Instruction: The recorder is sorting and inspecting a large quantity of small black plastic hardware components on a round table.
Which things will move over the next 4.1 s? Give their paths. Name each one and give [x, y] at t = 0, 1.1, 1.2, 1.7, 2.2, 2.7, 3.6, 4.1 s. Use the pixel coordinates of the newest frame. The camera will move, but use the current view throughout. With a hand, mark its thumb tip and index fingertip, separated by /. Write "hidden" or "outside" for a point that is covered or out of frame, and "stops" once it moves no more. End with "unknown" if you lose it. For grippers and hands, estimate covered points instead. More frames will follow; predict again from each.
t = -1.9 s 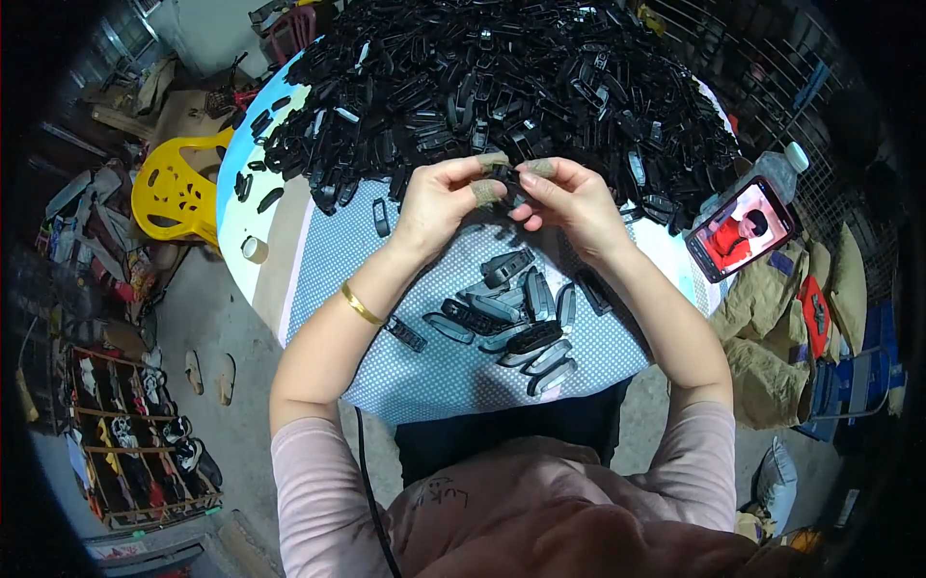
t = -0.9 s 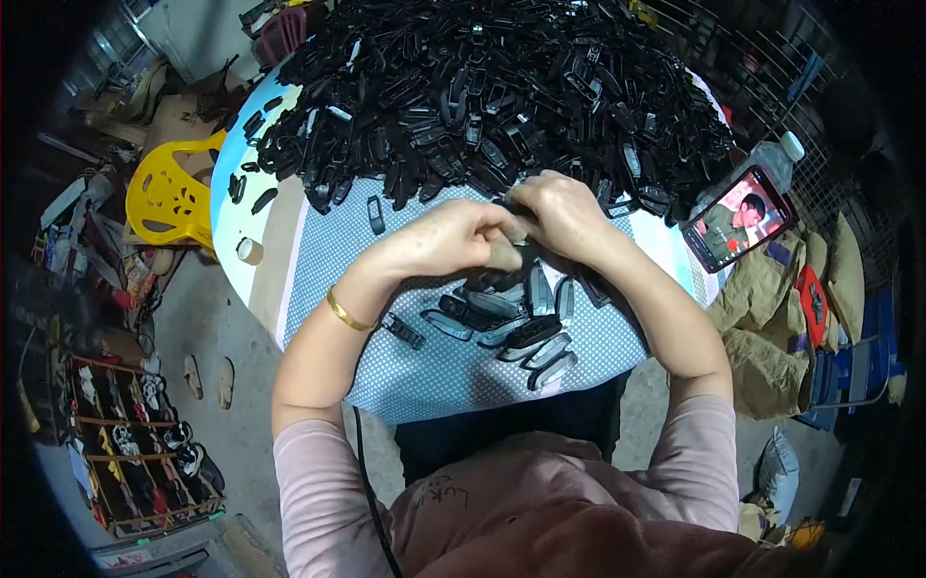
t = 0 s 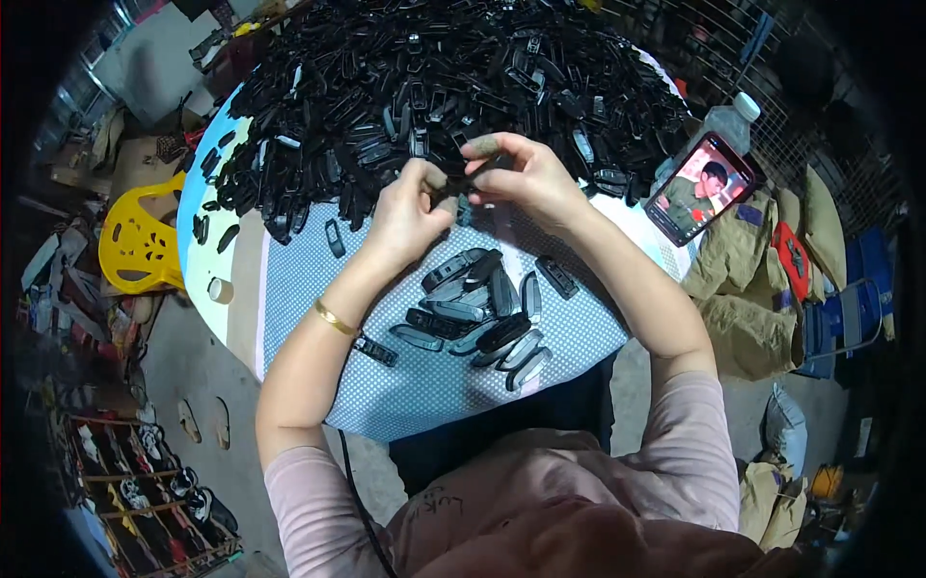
black plastic clip: [454, 185] [441, 186] [443, 184] [453, 194] [484, 301] stops
left hand: [447, 207]/[441, 188] [449, 202]/[450, 187] [450, 193]/[452, 177] [433, 188]/[447, 168] [498, 248]/[504, 230] [487, 195]/[492, 169] [463, 183]/[458, 156] [454, 177]/[468, 159]
right hand: [475, 184]/[461, 152] [459, 180]/[451, 183] [456, 183]/[453, 182] [442, 218]/[448, 205] [529, 153]/[540, 145] [522, 184]/[525, 171] [481, 186]/[472, 158] [460, 205]/[471, 192]

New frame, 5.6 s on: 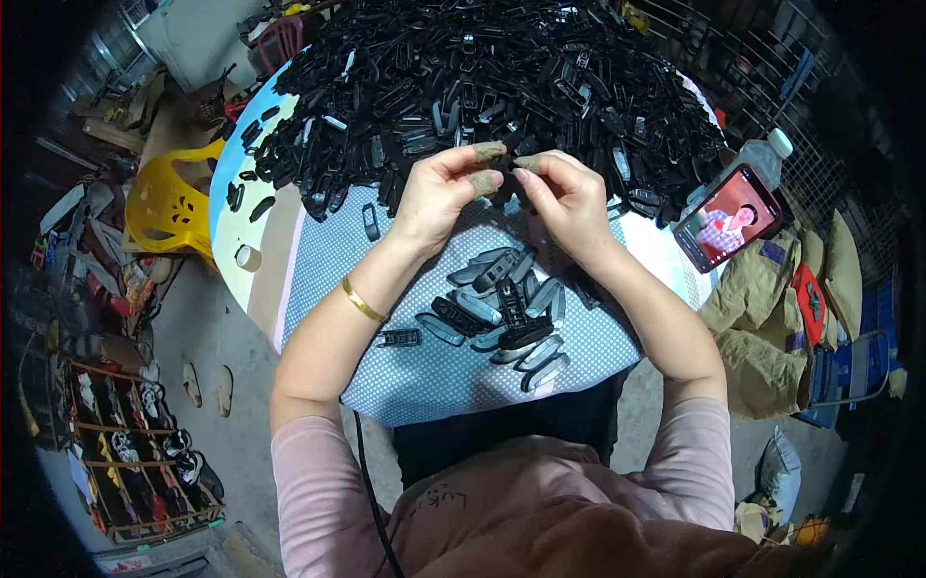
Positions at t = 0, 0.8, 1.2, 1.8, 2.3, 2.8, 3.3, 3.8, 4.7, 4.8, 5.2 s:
black plastic clip: [506, 176] [509, 170] [505, 182] [530, 230] [548, 267] stops
black plastic clip: hidden hidden hidden hidden hidden [518, 152] [511, 169] [511, 173] [514, 308] stops
black plastic clip: hidden hidden hidden hidden hidden hidden hidden hidden [530, 182] [529, 186] [510, 168]
left hand: [497, 181]/[500, 150] [495, 172]/[499, 145] [497, 178]/[512, 160] [528, 254]/[543, 225] [542, 208]/[534, 191] [513, 167]/[508, 144] [504, 170]/[507, 152] [497, 165]/[509, 150] [530, 199]/[532, 182] [528, 198]/[531, 181] [499, 167]/[500, 150]
right hand: [519, 175]/[517, 167] [508, 185]/[511, 172] [495, 210]/[512, 200] [565, 135]/[581, 125] [580, 142]/[591, 135] [541, 153]/[524, 141] [526, 169]/[512, 162] [501, 197]/[509, 196] [573, 189]/[566, 172] [572, 178]/[561, 154] [526, 185]/[518, 159]

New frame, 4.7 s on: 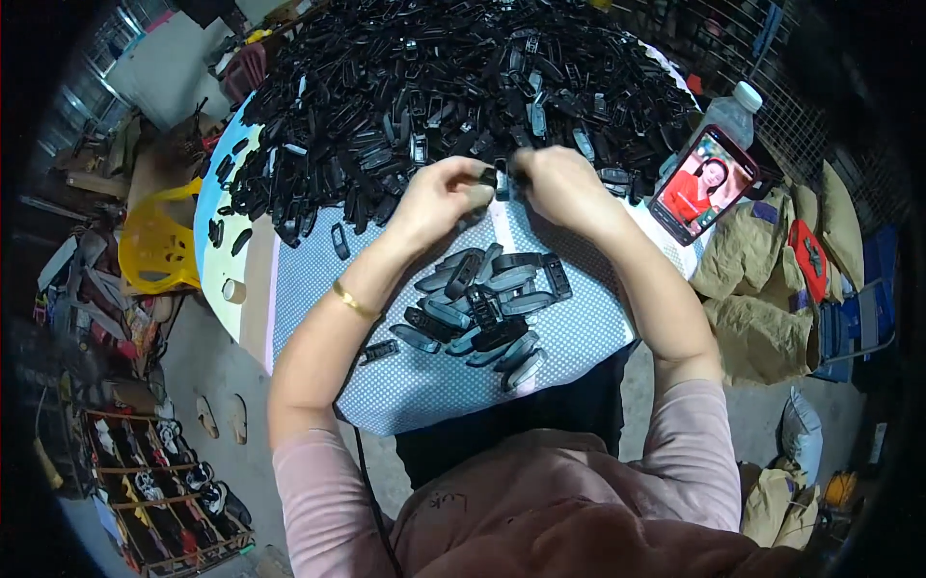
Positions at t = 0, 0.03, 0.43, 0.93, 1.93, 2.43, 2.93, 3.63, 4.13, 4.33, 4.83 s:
black plastic clip: [485, 179] [483, 183] [458, 170] [457, 169] [484, 248] [496, 285] [496, 285] [496, 285] [496, 285] [496, 285] hidden
black plastic clip: hidden hidden hidden hidden hidden hidden [477, 170] [464, 166] [480, 153] [504, 149] [478, 255]
left hand: [488, 197]/[488, 178] [485, 195]/[487, 178] [449, 170]/[451, 153] [450, 173]/[448, 148] [517, 262]/[535, 241] [544, 218]/[552, 201] [468, 184]/[467, 155] [439, 161]/[451, 146] [306, 297]/[306, 181] [179, 577]/outside [184, 577]/outside
right hand: [532, 179]/[524, 163] [529, 168]/[514, 146] [477, 184]/[464, 160] [473, 189]/[465, 152] [593, 204]/[575, 189] [586, 204]/[573, 185] [479, 169]/[475, 160] [463, 181]/[473, 161] [476, 176]/[480, 169] [489, 161]/[493, 162] [494, 259]/[496, 247]

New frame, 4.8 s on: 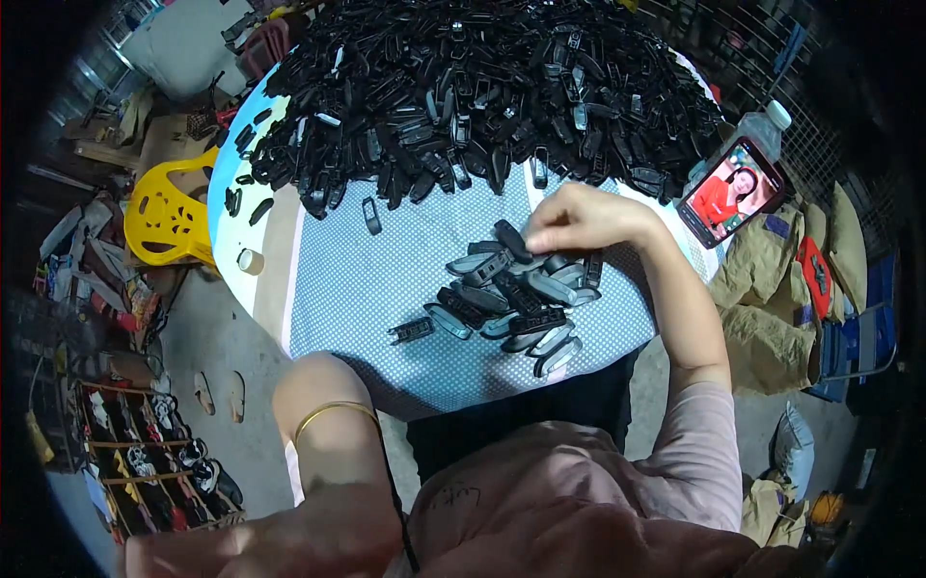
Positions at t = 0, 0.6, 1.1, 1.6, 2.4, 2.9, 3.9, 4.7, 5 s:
black plastic clip: [512, 240] [528, 224] [514, 243] [537, 254] [537, 254] [537, 254] hidden hidden hidden
black plastic clip: hidden hidden hidden [428, 158] [506, 174] [499, 177] [499, 239] stops
right hand: [534, 244]/[534, 232] [540, 176]/[545, 170] [520, 251]/[496, 232] [505, 199]/[487, 179] [522, 172]/[515, 155] [493, 206]/[500, 196] [497, 175]/[493, 151] [499, 168]/[488, 154] [490, 175]/[481, 170]

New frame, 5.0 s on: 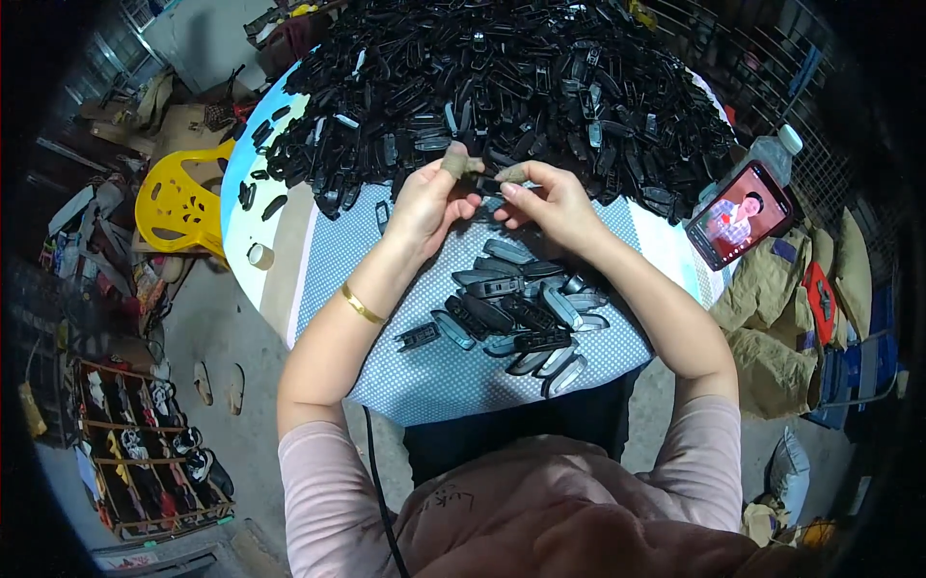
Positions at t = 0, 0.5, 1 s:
black plastic clip: [482, 186] [500, 183] [501, 188]
left hand: [466, 159]/[476, 162] [486, 186]/[488, 157] [488, 185]/[498, 164]
right hand: [502, 187]/[493, 181] [509, 178]/[501, 179] [494, 214]/[507, 202]

